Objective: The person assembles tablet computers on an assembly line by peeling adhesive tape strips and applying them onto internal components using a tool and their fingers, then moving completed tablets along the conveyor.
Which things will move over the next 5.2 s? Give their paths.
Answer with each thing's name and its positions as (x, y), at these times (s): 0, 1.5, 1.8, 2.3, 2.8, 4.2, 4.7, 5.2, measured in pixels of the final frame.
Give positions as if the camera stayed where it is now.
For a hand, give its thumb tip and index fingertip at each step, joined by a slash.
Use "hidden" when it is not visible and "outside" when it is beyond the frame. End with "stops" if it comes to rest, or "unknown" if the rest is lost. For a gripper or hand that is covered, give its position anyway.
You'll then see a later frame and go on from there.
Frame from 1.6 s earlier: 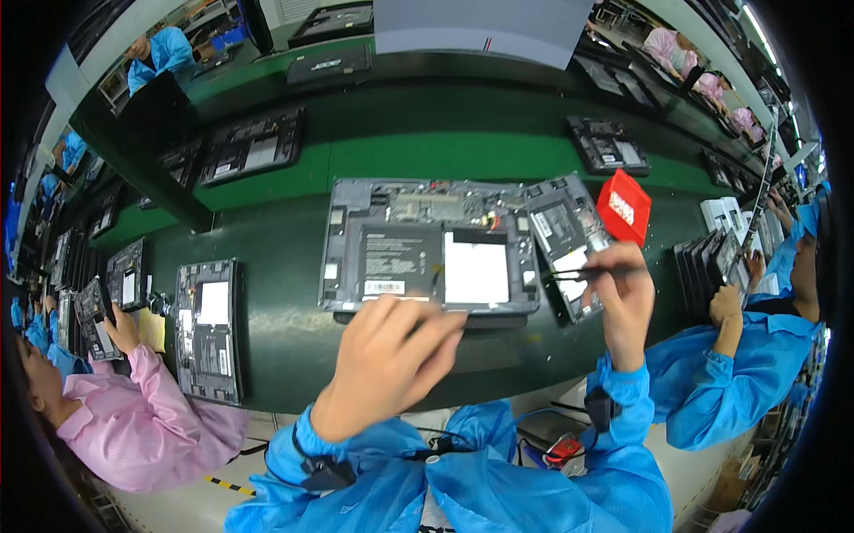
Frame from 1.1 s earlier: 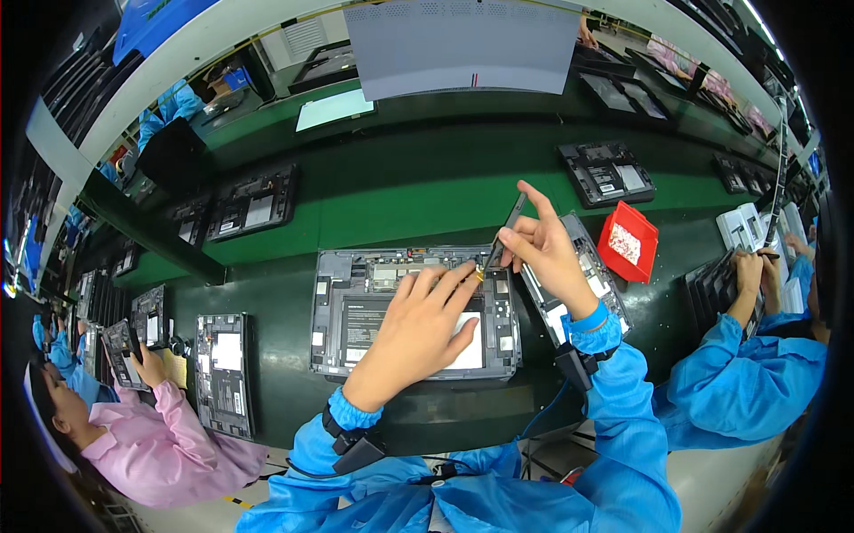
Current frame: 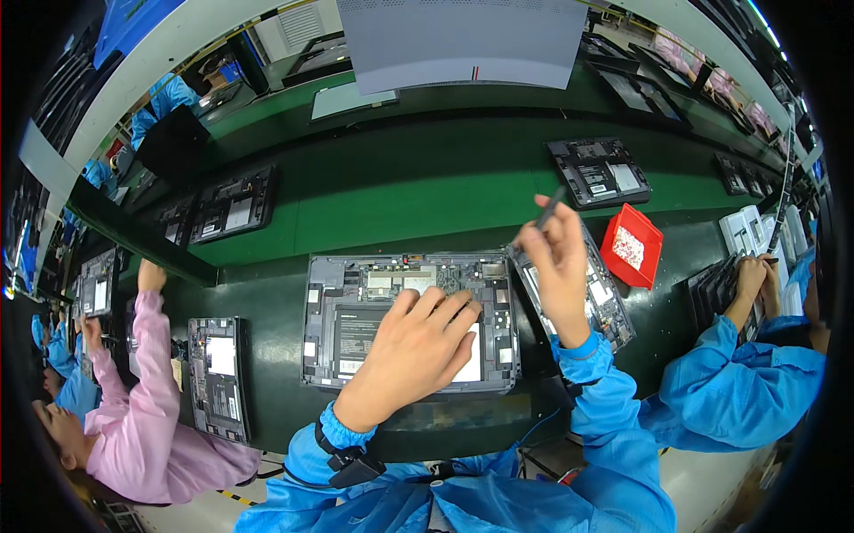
black tweezers: (544, 216) hidden hidden hidden (581, 333) (440, 285) (438, 284) (456, 274)
open tablet with exposed battery: (598, 172) (572, 163) (536, 154) (503, 245) (414, 321) stops
left hand: (463, 341)/(477, 309) (293, 195)/(303, 187) (255, 280)/(260, 253) (238, 362)/(257, 315) (364, 381)/(367, 342) (405, 349)/(406, 306) stops
right hand: (525, 230)/(539, 198) (602, 156)/(618, 165) (578, 142)/(576, 148) (614, 263)/(613, 247) (566, 304)/(544, 294) (447, 292)/(438, 276) (446, 291)/(441, 275) (451, 278)/(460, 272)

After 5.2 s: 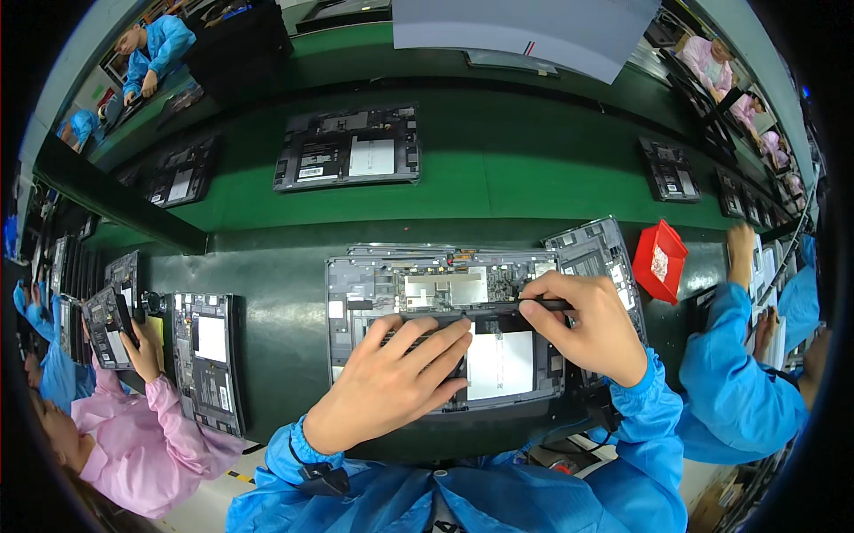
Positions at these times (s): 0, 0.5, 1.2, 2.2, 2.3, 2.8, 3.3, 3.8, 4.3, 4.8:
black tweezers: (527, 305) (517, 310) (519, 311) (482, 276) (480, 293) (497, 374) (450, 501) (409, 447) (378, 459) (410, 450)
left hand: (456, 384)/(464, 339) (456, 385)/(464, 340) (454, 383)/(462, 340) (449, 416)/(459, 368) (441, 416)/(453, 370) (451, 419)/(470, 370) (419, 489)/(420, 479) (373, 469)/(360, 444) (367, 473)/(352, 446) (370, 474)/(365, 451)
right hand: (524, 311)/(531, 302) (503, 313)/(511, 306) (502, 312)/(510, 309) (471, 324)/(490, 286) (477, 320)/(488, 293) (501, 363)/(481, 340) (429, 507)/(434, 493) (385, 446)/(393, 439) (357, 451)/(363, 446) (387, 451)/(395, 444)

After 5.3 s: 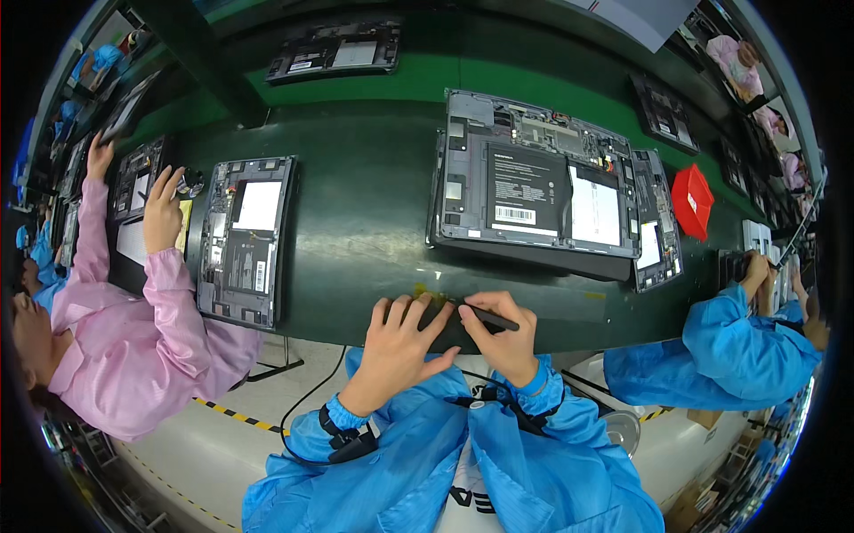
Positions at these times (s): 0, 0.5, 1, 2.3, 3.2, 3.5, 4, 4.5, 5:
black tweezers: (483, 316) (662, 239) (640, 201) (494, 316) (677, 136) (654, 109) (649, 115) (672, 201) (716, 158)
open tablet with exposed battery: (539, 177) (539, 177) (539, 177) (539, 177) (539, 177) (539, 177) (539, 177) (562, 169) (509, 28)
left hand: (452, 348)/(448, 304) (526, 291)/(561, 260) (578, 245)/(602, 199) (424, 322)/(441, 294) (641, 182)/(647, 142) (642, 190)/(656, 164) (652, 193)/(659, 163) (515, 139)/(479, 82) (419, 17)/(396, 2)
right hand: (461, 309)/(470, 302) (644, 241)/(650, 224) (621, 207)/(627, 191) (474, 313)/(481, 307) (684, 134)/(690, 111) (657, 113)/(654, 82) (650, 119)/(652, 87) (662, 195)/(655, 186) (701, 143)/(686, 132)

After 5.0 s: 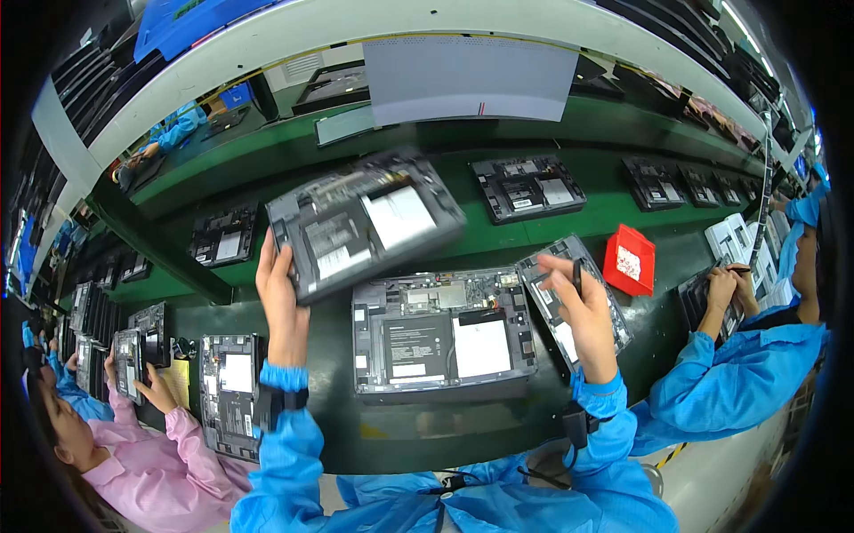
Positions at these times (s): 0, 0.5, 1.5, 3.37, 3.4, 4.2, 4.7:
black tweezers: (578, 277) (547, 368) hidden (498, 329) (497, 326) (478, 316) (477, 315)
open tablet with exposed battery: (364, 223) (358, 197) stops
open tablet with exposed battery: (527, 188) (527, 188) (508, 181) (453, 353) stops
open tablet on a black block: (443, 330) (447, 332) (303, 351) stops
left hand: (290, 247)/(278, 226) (361, 247)/(390, 260) (333, 462)/(331, 443) (467, 362)/(469, 343) (466, 362)/(469, 343) (461, 355)/(462, 333) (462, 352)/(461, 331)
right hand: (551, 274)/(541, 263) (540, 368)/(536, 361) (520, 177)/(536, 182) (512, 340)/(513, 324) (511, 337)/(511, 321) (487, 325)/(486, 312) (487, 322)/(486, 310)

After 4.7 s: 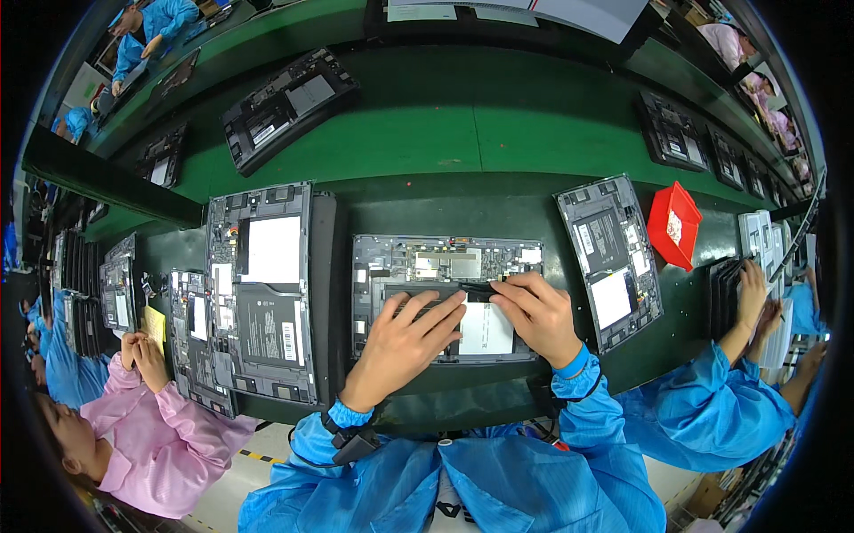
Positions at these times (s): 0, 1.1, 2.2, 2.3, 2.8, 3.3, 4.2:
black tweezers: (483, 288) (474, 293) (464, 345) (462, 355) (451, 438) (441, 498) (410, 452)
left hand: (455, 336)/(458, 309) (436, 347)/(441, 321) (436, 368)/(441, 346) (434, 369)/(441, 349) (414, 435)/(434, 420) (410, 494)/(408, 488) (396, 476)/(385, 455)
right hand: (496, 300)/(496, 284) (473, 293)/(484, 291) (470, 333)/(459, 321) (473, 338)/(452, 323) (465, 428)/(445, 394) (428, 501)/(428, 491) (387, 449)/(395, 446)

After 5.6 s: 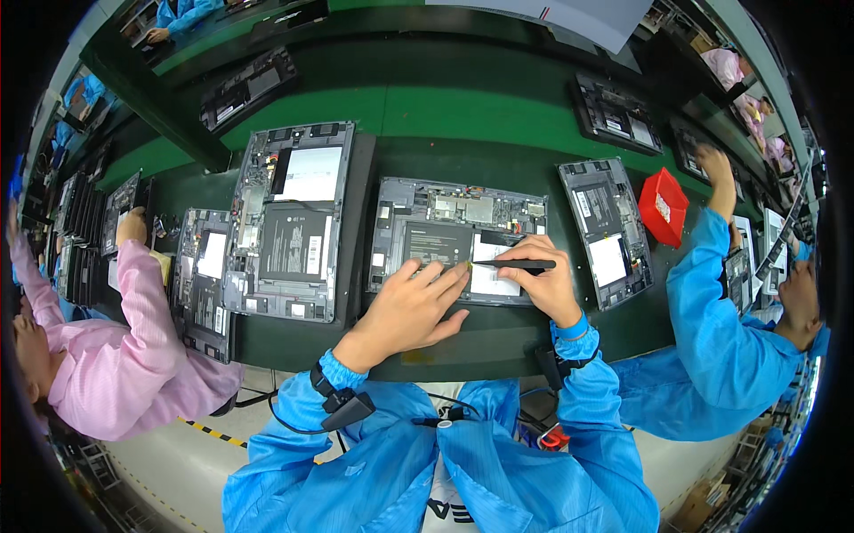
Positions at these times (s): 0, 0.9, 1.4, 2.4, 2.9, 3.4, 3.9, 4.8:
black tweezers: (518, 264) (427, 381) (494, 370) (563, 161) (588, 164) (579, 251) (558, 51) (562, 267)
open tablet with exposed battery: (459, 240) (459, 240) (459, 240) (459, 240) (459, 240) (464, 233) (466, 68) (441, 32)
open tablet on a black block: (291, 221) (291, 221) (291, 221) (291, 221) (291, 221) (291, 221) (291, 221) (446, 214)
left hand: (460, 312)/(465, 275) (395, 422)/(396, 393) (401, 410)/(402, 383) (538, 233)/(553, 214) (538, 246)/(553, 220) (428, 286)/(420, 239) (311, 393)/(307, 378) (328, 213)/(336, 182)
right hand: (498, 272)/(502, 260) (403, 378)/(409, 373) (471, 372)/(486, 357) (559, 166)/(571, 145) (579, 170)/(588, 156) (546, 247)/(559, 241) (532, 48)/(542, 49) (564, 228)/(549, 245)

